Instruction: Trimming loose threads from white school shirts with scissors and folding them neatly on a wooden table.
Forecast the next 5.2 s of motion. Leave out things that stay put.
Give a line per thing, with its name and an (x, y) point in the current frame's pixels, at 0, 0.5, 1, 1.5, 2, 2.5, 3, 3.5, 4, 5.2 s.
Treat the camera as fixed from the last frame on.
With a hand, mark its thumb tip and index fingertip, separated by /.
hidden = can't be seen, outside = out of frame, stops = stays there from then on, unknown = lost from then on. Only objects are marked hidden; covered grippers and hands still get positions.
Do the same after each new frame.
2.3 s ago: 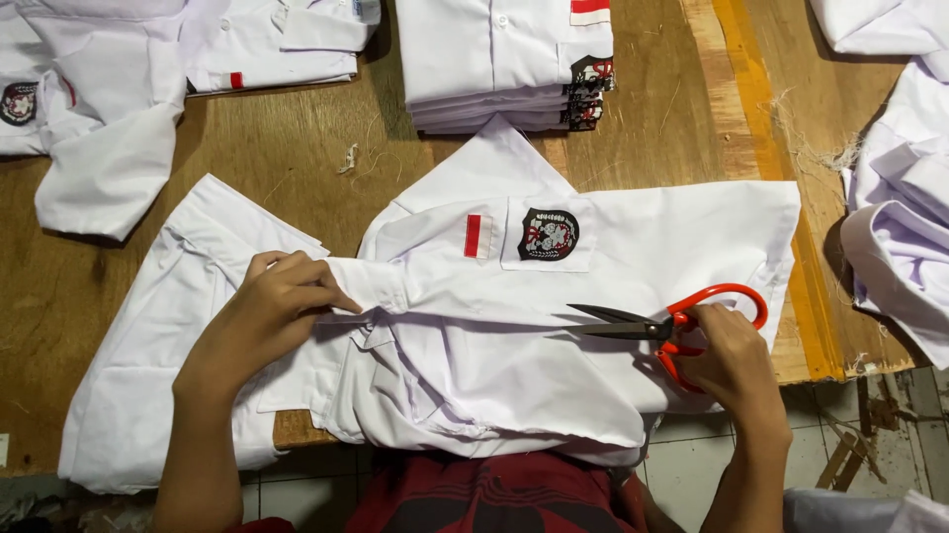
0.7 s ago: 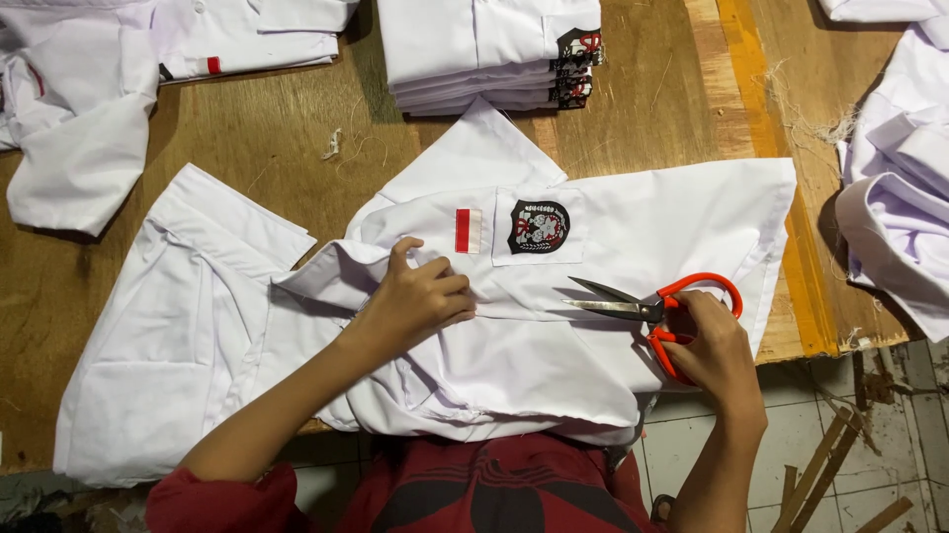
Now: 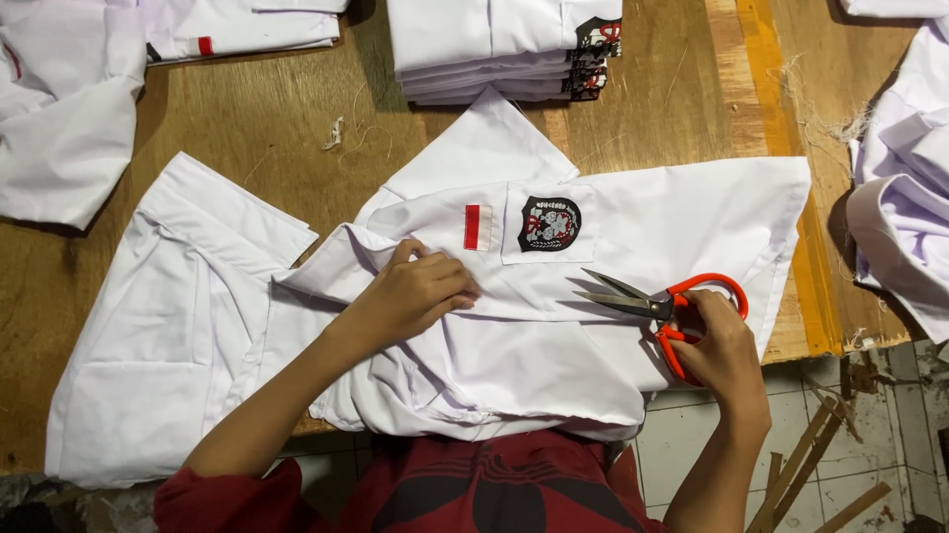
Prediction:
red-handled scissors: (667, 311) (662, 308) (663, 310) (670, 308) (669, 308) (671, 308) (673, 308) (666, 318) (590, 320) (572, 308)
left hand: (477, 301)/(469, 294) (480, 312)/(468, 305) (479, 322)/(472, 308) (468, 319)/(452, 312) (469, 296)/(469, 291) (481, 291)/(484, 285) (486, 286)/(478, 280) (481, 273)/(498, 248) (491, 278)/(496, 263) (487, 293)/(491, 250)
right hand: (666, 333)/(676, 299) (668, 330)/(676, 298) (670, 329)/(677, 299) (672, 325)/(678, 297) (673, 324)/(678, 296) (673, 322)/(678, 295) (672, 322)/(679, 295) (660, 343)/(672, 321) (582, 349)/(605, 312) (582, 335)/(597, 300)

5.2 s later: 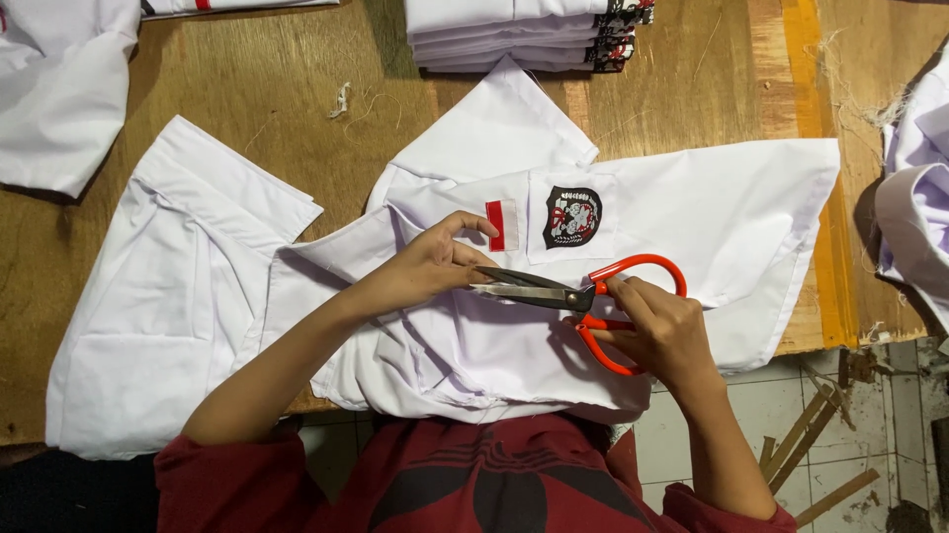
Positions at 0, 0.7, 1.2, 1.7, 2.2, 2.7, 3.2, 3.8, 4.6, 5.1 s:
red-handled scissors: (584, 301) (631, 279) (767, 268) (822, 246) (830, 236) (832, 246) stops
white school shirt with badge: (546, 275) (548, 272) (539, 275) (536, 254) (547, 255) (564, 259) (549, 279) (543, 280) (558, 238) (564, 209)
left hand: (491, 277)/(497, 232) (506, 269)/(510, 229) (581, 256)/(608, 221) (554, 224)/(575, 187) (432, 242)/(416, 135) (288, 285)/(360, 273) (396, 186)/(386, 147) (427, 111)/(434, 74) (474, 25)/(485, 18) (511, 53)/(524, 47)
right hand: (587, 323)/(604, 287) (625, 302)/(649, 277) (745, 291)/(786, 273) (801, 269)/(844, 267) (827, 246)/(829, 245) (854, 206)/(857, 207) (754, 179)/(758, 160) (545, 118)/(551, 48) (624, 127)/(614, 108) (561, 111)/(546, 48)

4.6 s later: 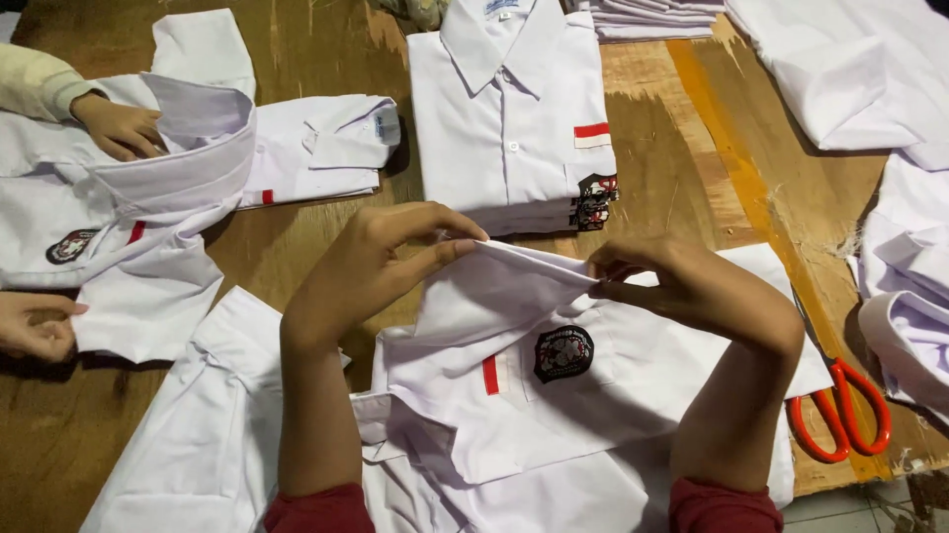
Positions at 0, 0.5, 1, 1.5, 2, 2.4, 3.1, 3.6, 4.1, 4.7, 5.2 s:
white school shirt with badge: (556, 400) (556, 380) (549, 389) (550, 391) (554, 392) (551, 390) (539, 372) (530, 362) (539, 355) (542, 361) (537, 349)
left hand: (473, 249)/(482, 240) (502, 266)/(512, 259) (388, 197)/(408, 173) (443, 274)/(450, 273) (372, 241)/(408, 235) (356, 236)/(386, 223) (325, 183)/(341, 164) (294, 180)/(316, 136) (321, 175)/(328, 135) (533, 348)/(523, 296) (508, 314)/(507, 266)
right hand: (602, 297)/(592, 282) (547, 295)/(530, 251) (540, 294)/(529, 278) (555, 289)/(537, 259) (556, 252)/(549, 214) (584, 233)/(587, 195) (560, 285)/(603, 260) (648, 274)/(681, 262) (669, 236)/(677, 191) (611, 323)/(611, 286) (612, 294)/(609, 258)

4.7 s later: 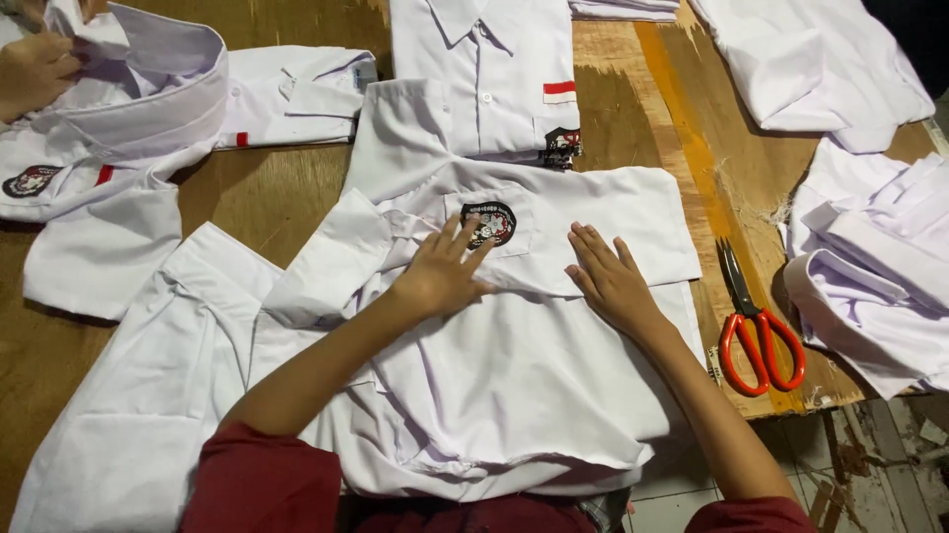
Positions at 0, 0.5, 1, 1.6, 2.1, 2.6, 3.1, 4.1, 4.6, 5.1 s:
white school shirt with badge: (504, 303) (500, 293) (496, 298) (490, 309) (505, 291) (504, 284) (498, 277) (492, 284) (493, 269) (493, 269)
left hand: (496, 289)/(488, 243) (474, 257)/(475, 214) (396, 385)/(396, 383) (362, 451)/(391, 437) (396, 296)/(399, 275) (390, 329)/(388, 308) (304, 434)/(350, 393) (263, 287)/(224, 322) (278, 254)/(263, 261) (474, 440)/(492, 402)
right hand: (568, 268)/(569, 236) (570, 243)/(569, 212) (599, 384)/(597, 371) (607, 410)/(602, 401) (601, 283)/(601, 273) (522, 407)/(514, 393) (621, 318)/(612, 313) (791, 351)/(762, 322) (713, 239)/(721, 232) (737, 252)/(733, 250)

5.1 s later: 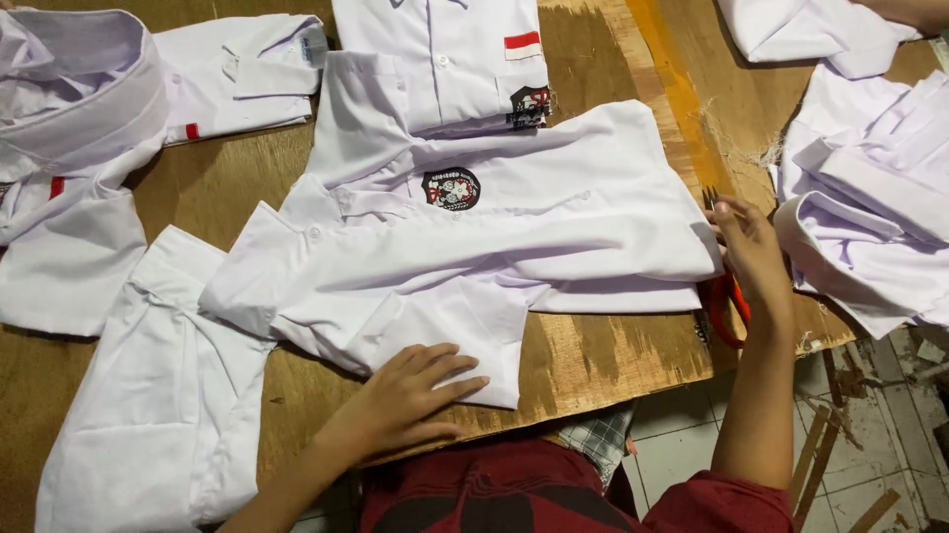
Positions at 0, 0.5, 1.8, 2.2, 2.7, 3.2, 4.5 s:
white school shirt with badge: (467, 244) (466, 273) (463, 294) (450, 286) stops
left hand: (460, 418)/(475, 380) (304, 416)/(317, 429) (382, 314)/(402, 277) (382, 313)/(398, 278) (381, 313)/(399, 277) (392, 321)/(411, 286) (414, 305)/(436, 275)
right hand: (721, 205)/(719, 200) (705, 265)/(732, 236) (419, 349)/(419, 332) (415, 342)/(418, 337) (390, 350)/(399, 349) (743, 264)/(734, 284) (690, 345)/(707, 367)

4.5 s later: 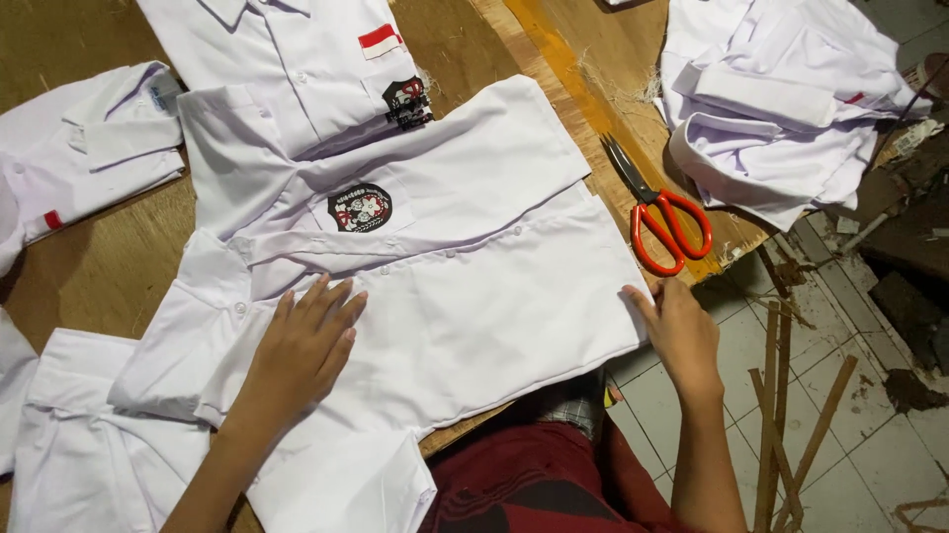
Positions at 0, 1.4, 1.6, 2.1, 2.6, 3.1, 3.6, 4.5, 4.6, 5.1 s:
white school shirt with badge: (385, 296) (415, 298) (418, 292) (411, 288) (412, 305) (413, 296) (416, 292) (408, 297) (416, 294) (422, 307)
left hand: (355, 331)/(369, 294) (259, 301)/(218, 264) (250, 293)/(212, 262) (211, 350)/(181, 347) (179, 232)/(183, 234) (163, 203)/(166, 208) (177, 205)/(172, 212) (226, 349)/(217, 339) (222, 370)/(200, 343) (224, 447)/(220, 411)
right hand: (632, 285)/(654, 300) (569, 140)/(583, 128) (575, 128)/(588, 118) (605, 147)/(617, 134) (519, 83)/(540, 83) (532, 40)/(552, 48) (471, 121)/(469, 92) (388, 177)/(360, 154) (342, 292)/(304, 251) (335, 324)/(312, 297)

